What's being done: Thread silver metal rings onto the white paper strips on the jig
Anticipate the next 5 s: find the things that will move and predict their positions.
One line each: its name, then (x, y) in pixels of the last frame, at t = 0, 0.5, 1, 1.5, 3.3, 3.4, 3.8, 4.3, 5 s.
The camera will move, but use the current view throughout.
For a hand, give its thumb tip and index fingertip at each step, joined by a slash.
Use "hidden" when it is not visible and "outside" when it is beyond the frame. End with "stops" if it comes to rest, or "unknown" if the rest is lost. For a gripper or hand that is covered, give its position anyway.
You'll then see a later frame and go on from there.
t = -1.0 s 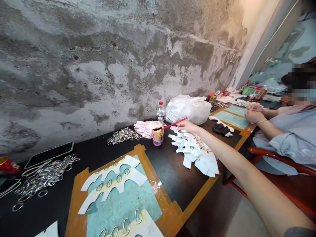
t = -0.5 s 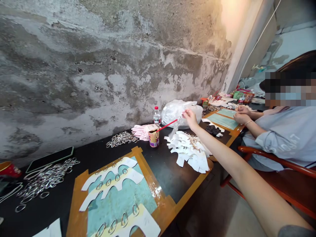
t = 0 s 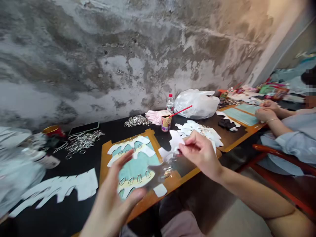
white scalloped strip with metal rings: (170, 153) (152, 176) (153, 174) (148, 175) (204, 131) (205, 128) (198, 134) stops
white scalloped strip with yellow glue and four rings: (135, 184) (135, 184) (135, 184) (135, 184) (135, 184) (135, 184) (135, 184) (145, 205) (146, 204)
right hand: (181, 144)/(189, 145) (154, 176)/(152, 155) (153, 170)/(154, 175) (148, 172)/(148, 175) (201, 119)/(201, 119) (202, 115)/(202, 115) (163, 180)/(158, 167) (164, 232)/(160, 204) (166, 192)/(164, 191)

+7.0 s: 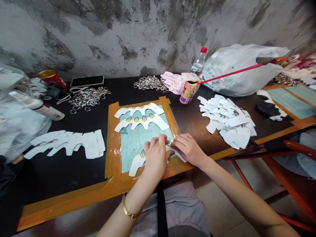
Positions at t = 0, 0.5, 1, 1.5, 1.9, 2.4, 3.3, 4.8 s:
white scalloped strip with yellow glue and four rings: (156, 152) (155, 152) (156, 152) (156, 152) (156, 154) (156, 154) (158, 158) (157, 159)
left hand: (168, 147)/(168, 139) (168, 147)/(168, 138) (171, 147)/(168, 134) (171, 147)/(168, 133) (167, 143)/(169, 130) (171, 145)/(176, 139) (169, 177)/(172, 176) (169, 161)/(168, 163)
right hand: (173, 146)/(171, 147) (168, 144)/(171, 145) (168, 144)/(171, 147) (171, 144)/(172, 148) (174, 148)/(174, 150) (174, 148)/(173, 150) (181, 165)/(175, 164) (171, 156)/(169, 158)

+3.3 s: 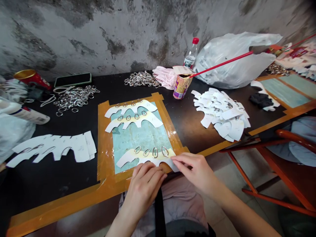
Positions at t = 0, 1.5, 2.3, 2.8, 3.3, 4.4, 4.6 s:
left hand: (163, 175)/(167, 174) (163, 159)/(162, 161) (161, 155)/(161, 157) (161, 154)/(163, 151) (162, 154)/(164, 156) (165, 157)/(164, 151) (167, 156)/(164, 149)
right hand: (175, 162)/(169, 162) (165, 153)/(163, 156) (165, 153)/(161, 154) (164, 151)/(168, 141) (164, 151)/(169, 142) (165, 154)/(165, 154) (167, 154)/(167, 155)

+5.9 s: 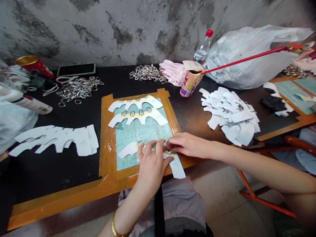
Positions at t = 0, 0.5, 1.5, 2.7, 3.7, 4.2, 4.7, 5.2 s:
white scalloped strip with yellow glue and four rings: (154, 151) (153, 151) (153, 156) (154, 155) (155, 158) (155, 157) stops
left hand: (170, 156)/(166, 143) (169, 156)/(166, 142) (171, 154)/(169, 142) (168, 153)/(172, 152) (165, 157)/(171, 160) (165, 147)/(169, 143) (169, 153)/(172, 153) (169, 147)/(167, 151)
right hand: (170, 151)/(169, 152) (169, 157)/(172, 157) (175, 157)/(178, 160) (173, 148)/(170, 150) (173, 149)/(178, 150) (176, 152)/(178, 151) stops

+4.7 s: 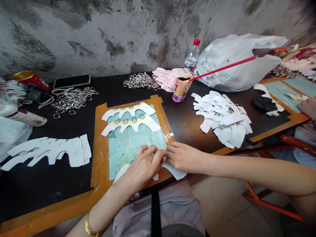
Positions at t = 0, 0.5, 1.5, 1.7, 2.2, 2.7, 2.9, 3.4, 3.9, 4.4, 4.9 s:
left hand: (161, 159)/(164, 159) (162, 153)/(160, 157) (162, 156)/(159, 161) (163, 152)/(161, 157) (166, 151)/(169, 148) (155, 163)/(161, 166) (152, 166)/(161, 168) (158, 168)/(162, 167) (156, 167)/(161, 164) (160, 166)/(163, 158) (160, 161)/(159, 169)

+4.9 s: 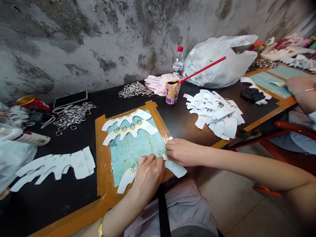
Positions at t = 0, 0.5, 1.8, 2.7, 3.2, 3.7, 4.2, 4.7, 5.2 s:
left hand: (160, 162)/(160, 169) (160, 163)/(161, 169) (160, 165)/(163, 167) (160, 172)/(164, 169) (163, 171)/(168, 163) (164, 173)/(165, 170) (152, 171)/(161, 163) (147, 159)/(153, 156) (151, 169)/(161, 163)
right hand: (168, 158)/(172, 158) (164, 155)/(164, 155) (169, 159)/(170, 160) (171, 161)/(171, 161) (171, 163)/(170, 163) (169, 164)/(164, 163) (172, 162)/(164, 159) (170, 167)/(162, 164) (176, 163)/(164, 161)

